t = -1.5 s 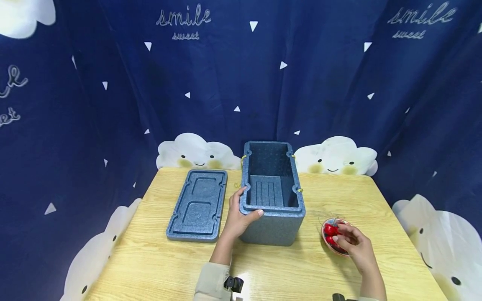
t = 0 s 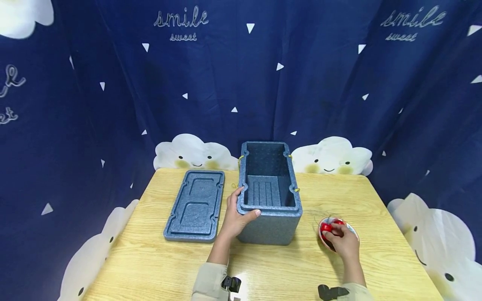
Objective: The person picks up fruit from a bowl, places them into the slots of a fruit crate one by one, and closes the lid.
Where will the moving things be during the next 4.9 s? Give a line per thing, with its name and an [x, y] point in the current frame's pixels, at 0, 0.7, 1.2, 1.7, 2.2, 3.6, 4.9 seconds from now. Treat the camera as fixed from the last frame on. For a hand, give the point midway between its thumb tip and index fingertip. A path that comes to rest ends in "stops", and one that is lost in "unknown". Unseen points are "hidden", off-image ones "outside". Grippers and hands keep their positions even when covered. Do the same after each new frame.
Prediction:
red cherry with stem: [325, 227] [325, 227] [326, 227] [333, 224] [329, 212] [305, 179] [278, 171]
right hand: [330, 229] [328, 229] [329, 229] [335, 225] [332, 211] [309, 179] [282, 171]

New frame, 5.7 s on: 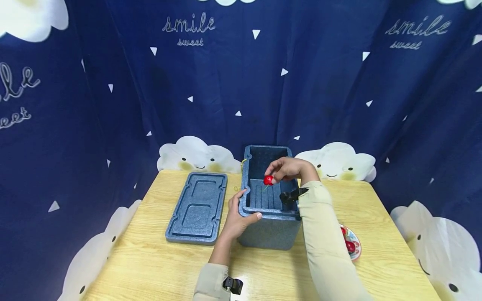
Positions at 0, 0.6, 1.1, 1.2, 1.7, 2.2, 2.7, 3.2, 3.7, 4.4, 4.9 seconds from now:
red cherry with stem: [268, 180] hidden hidden hidden [265, 208] stops
right hand: [272, 181] [272, 176] [287, 176] [291, 178] [304, 187] [314, 203] [320, 212] [332, 220] [344, 224] [349, 231] [342, 234]

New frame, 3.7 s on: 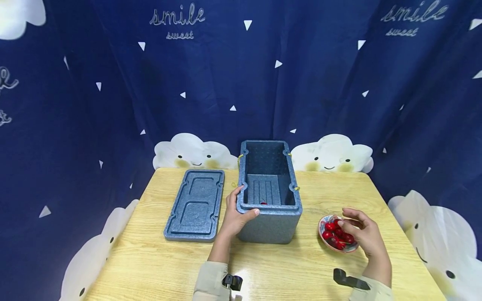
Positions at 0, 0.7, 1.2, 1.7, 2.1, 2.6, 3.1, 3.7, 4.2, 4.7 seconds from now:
right hand: [342, 217] [346, 223] [340, 226] [333, 229] [333, 228] [332, 228] [331, 227] [336, 226] [345, 222] [339, 221]

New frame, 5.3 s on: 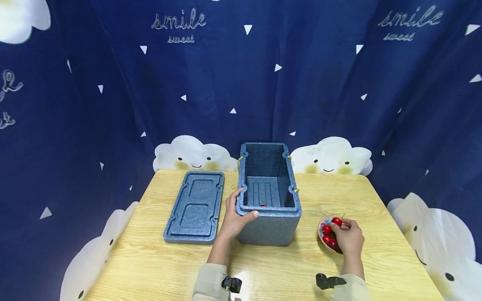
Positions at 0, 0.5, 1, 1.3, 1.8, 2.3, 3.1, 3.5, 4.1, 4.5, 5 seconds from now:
red cherry with stem: [337, 222] [338, 211] [333, 199] [326, 190] [313, 184] [305, 179] [294, 179] [287, 178] [273, 172] [267, 178] [263, 183]
right hand: [340, 222] [341, 210] [333, 199] [328, 190] [316, 184] [308, 179] [295, 181] [289, 180] [276, 173] [270, 178] [267, 184]

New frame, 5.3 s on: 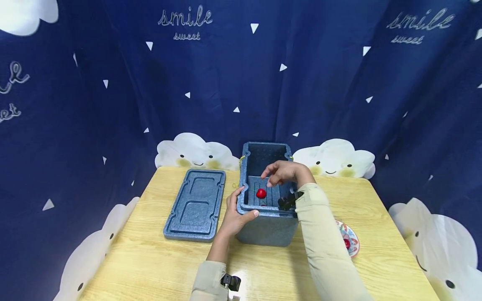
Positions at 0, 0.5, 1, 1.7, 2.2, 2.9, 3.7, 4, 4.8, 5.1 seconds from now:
right hand: [268, 182] [275, 176] [290, 180] [311, 193] [319, 207] [332, 222] [333, 230] stops

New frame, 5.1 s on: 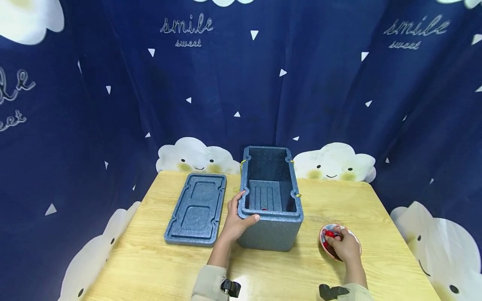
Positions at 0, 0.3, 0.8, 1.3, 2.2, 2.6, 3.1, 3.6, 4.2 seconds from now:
red cherry with stem: [329, 234] [329, 234] [329, 233] [330, 234] [331, 226] [331, 216] [323, 206] [311, 187] [296, 178]
right hand: [333, 234] [332, 234] [332, 235] [332, 234] [335, 224] [332, 215] [325, 203] [313, 186] [297, 177]

